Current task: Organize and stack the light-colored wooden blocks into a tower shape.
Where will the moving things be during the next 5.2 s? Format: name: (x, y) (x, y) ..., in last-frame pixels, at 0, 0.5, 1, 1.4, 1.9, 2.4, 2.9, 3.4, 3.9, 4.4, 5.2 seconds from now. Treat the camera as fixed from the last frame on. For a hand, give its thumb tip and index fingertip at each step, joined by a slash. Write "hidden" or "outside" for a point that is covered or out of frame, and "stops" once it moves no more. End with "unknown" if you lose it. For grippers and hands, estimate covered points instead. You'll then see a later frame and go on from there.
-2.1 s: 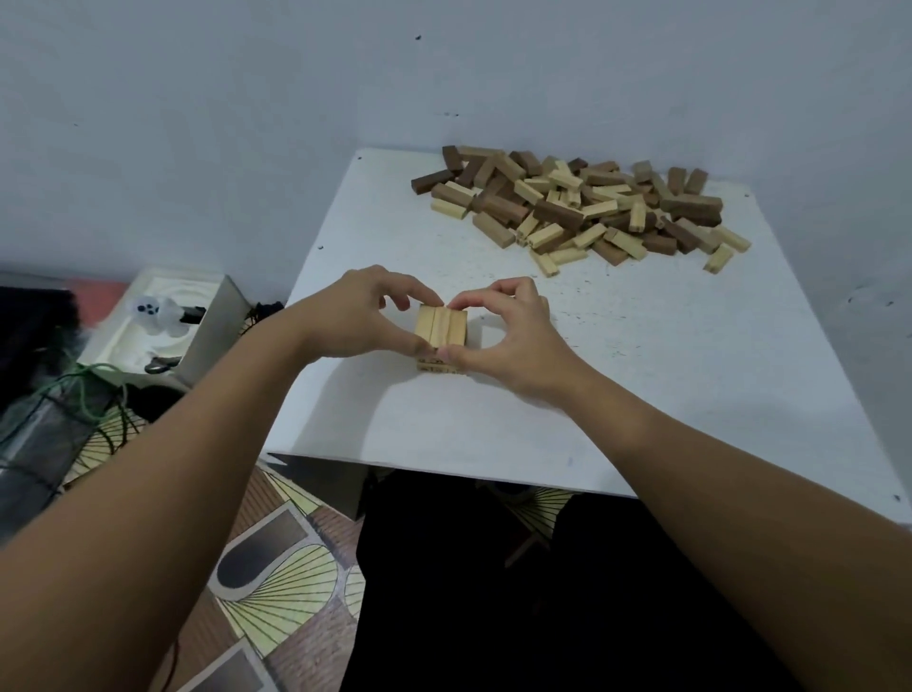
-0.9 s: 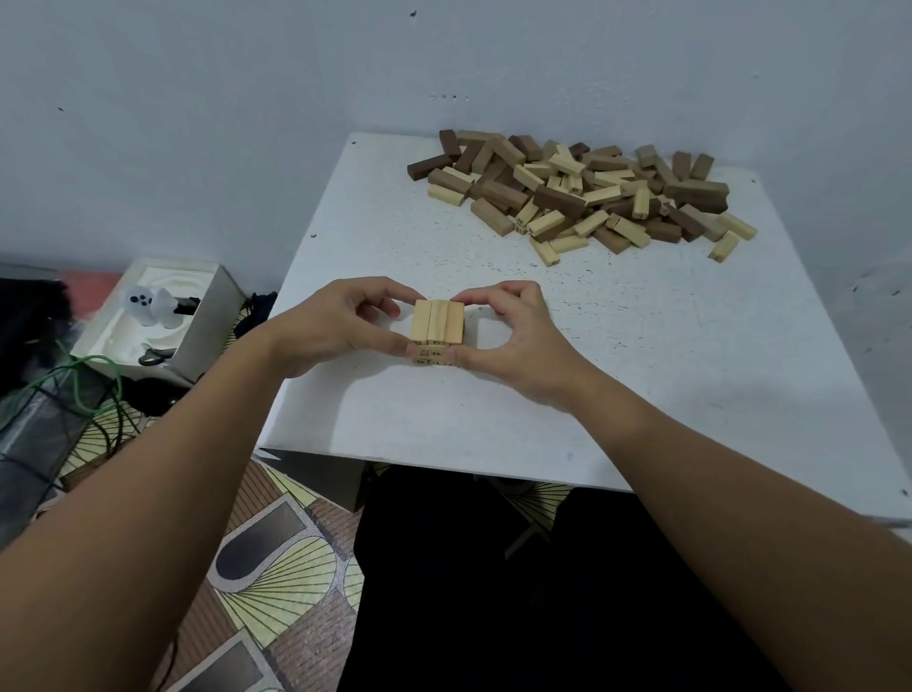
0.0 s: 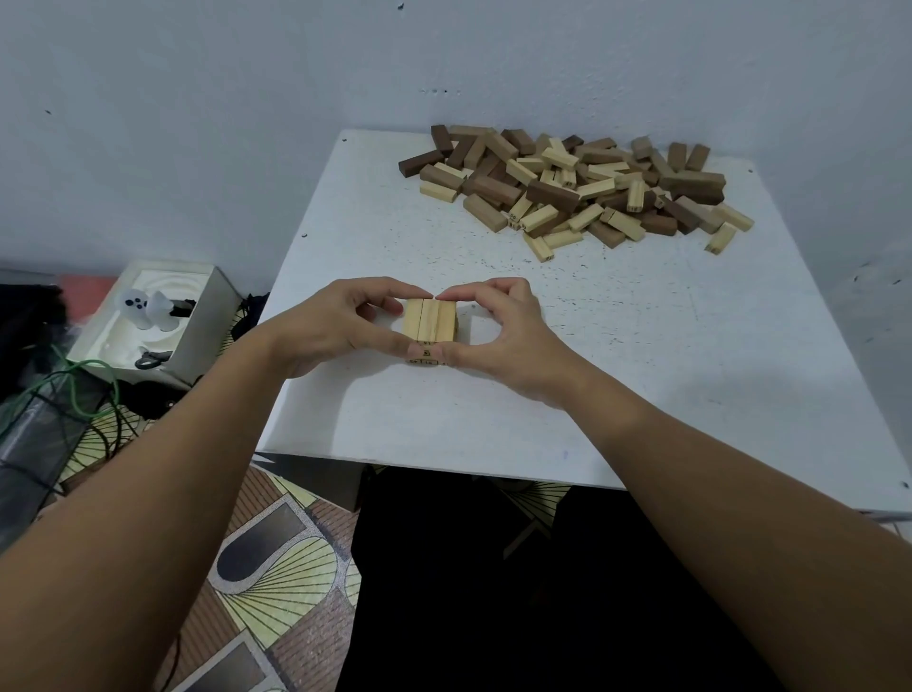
light wooden block: hidden hidden hidden hidden hidden hidden hidden (626, 363) (613, 333) (626, 336) (636, 331)
light wooden block: (539, 247) (539, 247) (539, 247) (544, 248) (563, 267) (588, 291) (616, 316) (645, 343) (645, 326) (645, 326) (651, 336)
light wooden block: (561, 238) (561, 238) (561, 238) (561, 238) (561, 238) (603, 273) (608, 282) (656, 336) stops
left hand: (417, 354)/(429, 301) (419, 357)/(427, 283) (509, 212)/(498, 173) (575, 268)/(533, 216) (586, 278)/(568, 226) (609, 285)/(570, 253) (625, 302)/(602, 259) (646, 378)/(640, 315) (629, 337)/(613, 309) (623, 354)/(626, 323) (621, 349)/(630, 328)
right hand: (433, 351)/(440, 297) (431, 344)/(444, 289) (607, 279)/(602, 248) (622, 277)/(641, 198) (640, 271)/(653, 234) (627, 270)/(629, 269) (634, 280)/(618, 265) (676, 340)/(674, 310) (677, 350)/(664, 307) (657, 349)/(671, 300) (647, 354)/(659, 310)

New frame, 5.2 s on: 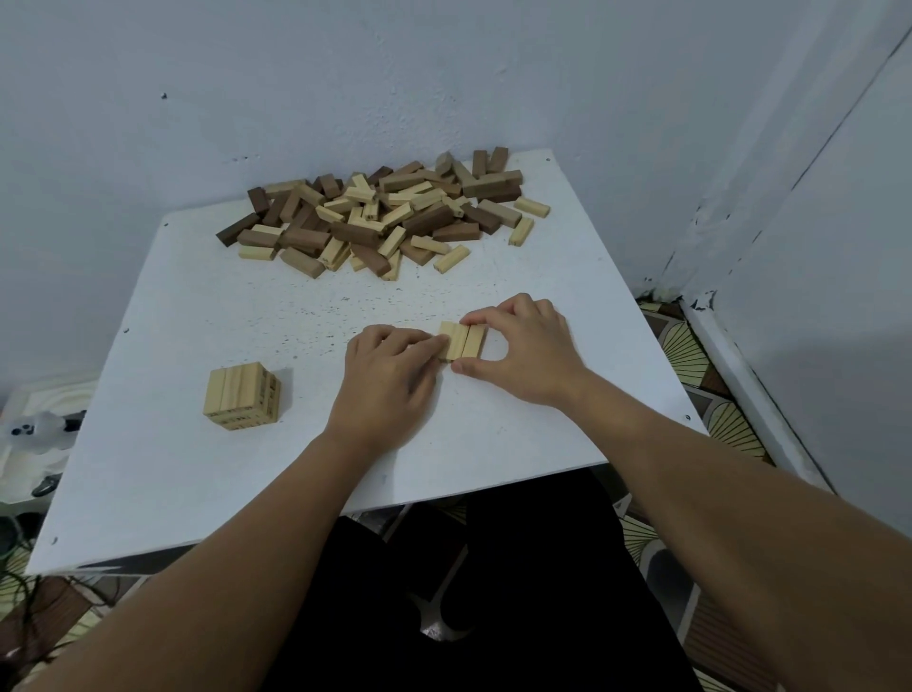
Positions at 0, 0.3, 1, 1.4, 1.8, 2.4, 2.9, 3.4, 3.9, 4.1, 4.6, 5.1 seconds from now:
light wooden block: (445, 340) (441, 341) (442, 336) (441, 335) (442, 334) (443, 334) (428, 327) (219, 356) (205, 371) (206, 371) stops
light wooden block: (457, 341) (456, 342) (446, 347) (445, 348) (444, 347) (446, 346) (432, 340) (224, 370) (211, 383) stops
light wooden block: (475, 341) (472, 343) (450, 360) (448, 360) (448, 360) (449, 359) (435, 353) (231, 384) (216, 398) stops
left hand: (434, 360)/(439, 338) (432, 359)/(427, 326) (445, 370)/(433, 325) (441, 368)/(423, 327) (439, 369)/(425, 327) (441, 369)/(428, 326) (428, 365)/(418, 320) (210, 404)/(228, 345) (188, 414)/(217, 359) (190, 412)/(218, 356) (191, 414)/(217, 358) (204, 419)/(206, 348)
right hand: (453, 359)/(464, 314) (473, 354)/(471, 310) (462, 362)/(466, 332) (465, 360)/(470, 340) (466, 360)/(470, 339) (468, 362)/(455, 300) (452, 359)/(434, 313) (251, 399)/(240, 345) (241, 405)/(233, 355) stops

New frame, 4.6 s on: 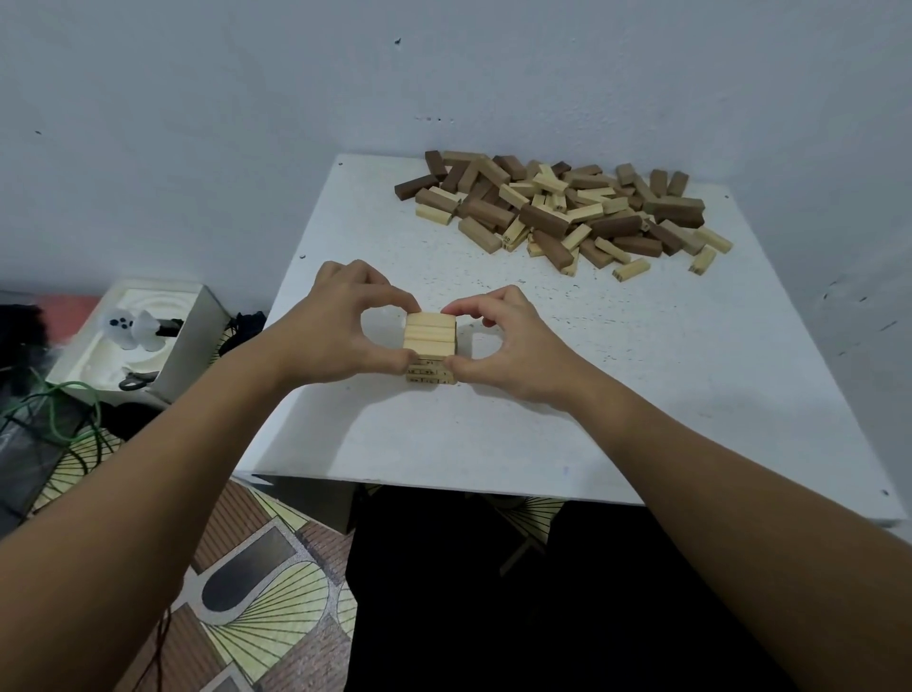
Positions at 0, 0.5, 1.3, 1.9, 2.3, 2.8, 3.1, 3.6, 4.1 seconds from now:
left hand: (414, 358)/(424, 308) (411, 365)/(415, 296) (412, 367)/(411, 300) (365, 284)/(397, 282) (384, 290)/(411, 284) (386, 287)/(407, 284) (385, 289)/(410, 286) (397, 210)/(417, 219) (605, 275)/(600, 246)
right hand: (446, 362)/(442, 311) (444, 364)/(442, 313) (447, 357)/(462, 294) (479, 315)/(456, 295) (466, 323)/(468, 300) (447, 328)/(461, 300) (447, 332)/(463, 301) (546, 284)/(547, 254) (663, 297)/(661, 257)

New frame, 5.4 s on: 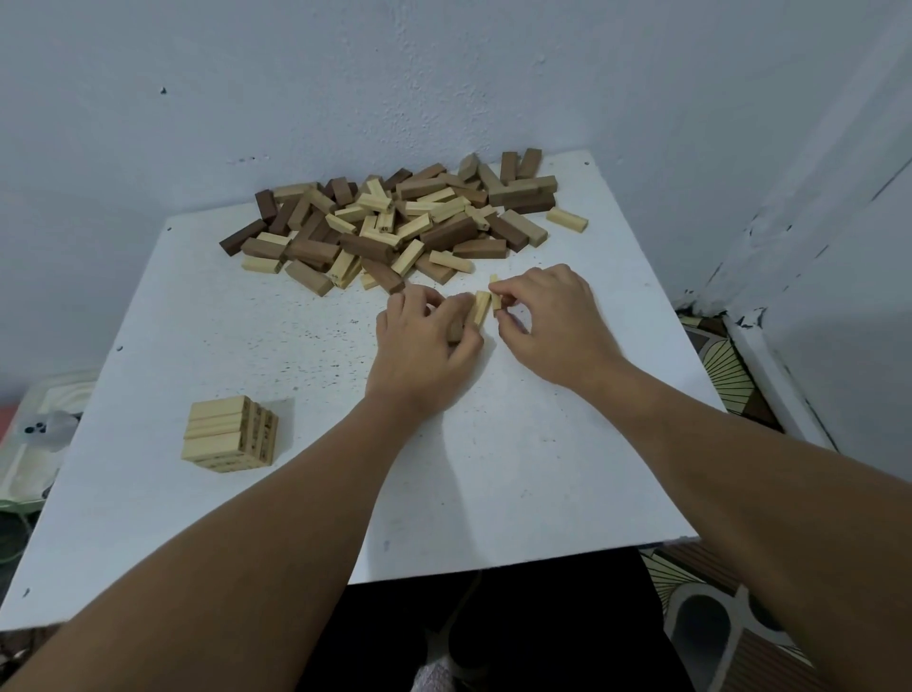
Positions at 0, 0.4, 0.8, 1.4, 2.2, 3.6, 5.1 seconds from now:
light wooden block: (457, 322) (459, 333) (454, 415) (450, 415) (453, 411) (184, 427) (188, 428)
light wooden block: (479, 308) (477, 314) (469, 406) (470, 409) (470, 407) (208, 420) (209, 422)
light wooden block: (496, 293) (503, 306) (496, 394) (496, 403) (488, 406) (231, 416) (230, 418)
left hand: (469, 322)/(466, 291) (471, 335)/(474, 304) (469, 435)/(469, 383) (455, 441)/(451, 387) (467, 444)/(462, 384) (192, 455)/(192, 391) (184, 462)/(193, 399)
right hand: (504, 312)/(496, 291) (498, 325)/(503, 303) (491, 418)/(480, 351) (491, 431)/(485, 370) (476, 435)/(480, 375) (208, 456)/(208, 392) (220, 456)/(218, 392)

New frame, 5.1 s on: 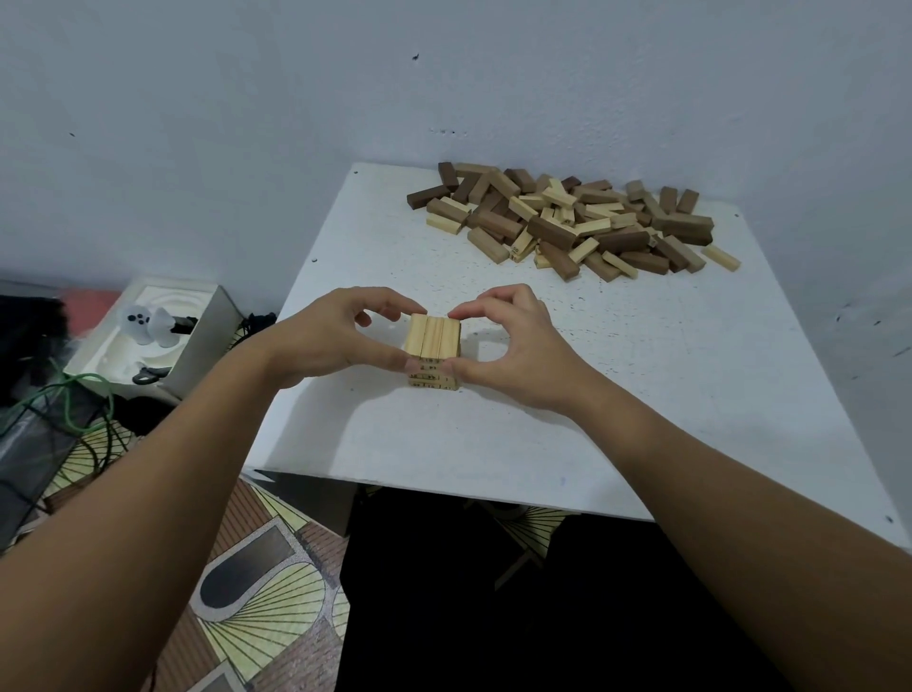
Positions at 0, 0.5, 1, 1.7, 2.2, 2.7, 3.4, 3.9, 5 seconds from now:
light wooden block: (583, 250) (583, 250) (583, 250) (583, 250) (592, 246) (601, 279) hidden hidden (624, 368)
light wooden block: (620, 264) (620, 264) (620, 264) (620, 264) (620, 264) (626, 296) (629, 298) (633, 300) (637, 372)
light wooden block: (721, 257) (721, 257) (721, 257) (721, 257) (721, 257) (721, 257) (715, 249) (714, 295) (645, 379)
left hand: (415, 363)/(425, 314) (418, 365)/(427, 316) (420, 362)/(429, 317) (495, 221)/(490, 202) (602, 288)/(578, 242) (607, 298)/(594, 277) (623, 296)/(616, 280) (625, 300)/(629, 287) (635, 382)/(622, 361)
right hand: (446, 366)/(450, 313) (444, 366)/(450, 312) (436, 364)/(444, 312) (572, 301)/(569, 272) (645, 295)/(640, 253) (645, 296)/(644, 284) (703, 281)/(711, 250) (720, 312)/(715, 304) (666, 389)/(655, 350)

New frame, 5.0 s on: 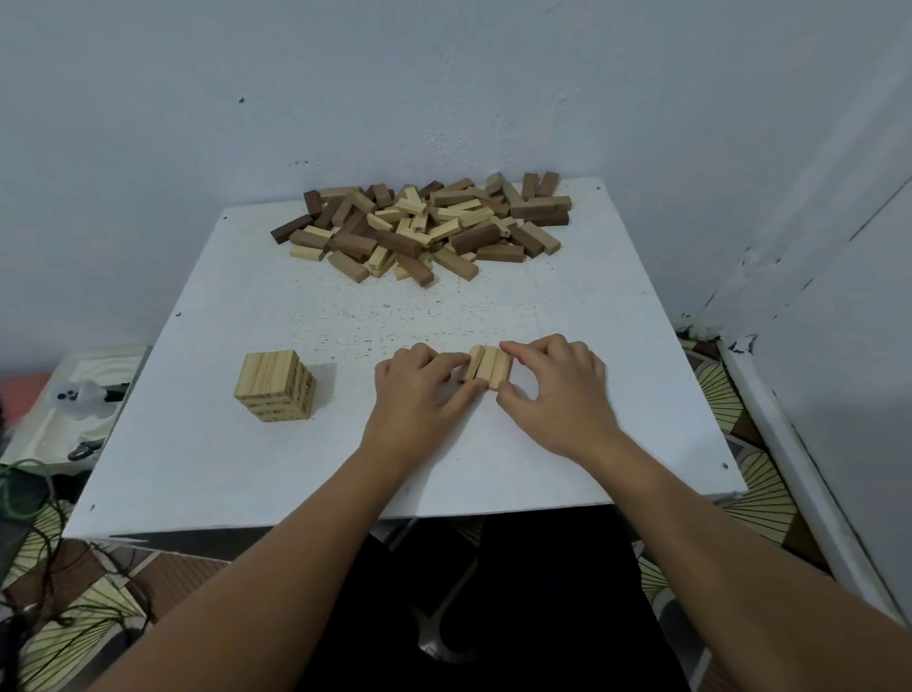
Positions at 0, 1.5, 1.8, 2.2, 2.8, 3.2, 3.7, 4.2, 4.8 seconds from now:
light wooden block: (473, 364) (473, 355) (473, 356) (471, 355) (471, 354) (471, 354) (471, 353) (470, 355) (386, 301)
light wooden block: (486, 365) (484, 361) (477, 367) (472, 368) (472, 367) (471, 367) (472, 366) (470, 368) (388, 316)
light wooden block: (500, 370) (492, 374) (479, 380) (476, 380) (474, 380) (472, 380) (473, 379) (473, 381) (387, 334)
left hand: (479, 377)/(471, 357) (487, 391)/(472, 360) (474, 394)/(472, 350) (468, 386)/(458, 349) (464, 390)/(447, 365) (463, 388)/(446, 354) (464, 392)/(448, 334) (464, 390)/(458, 348) (381, 348)/(377, 286)
right hand: (503, 378)/(502, 341) (506, 373)/(503, 348) (501, 378)/(502, 352) (497, 379)/(497, 357) (496, 381)/(500, 373) (494, 381)/(502, 366) (488, 388)/(485, 323) (487, 385)/(486, 340) (407, 348)/(407, 291)

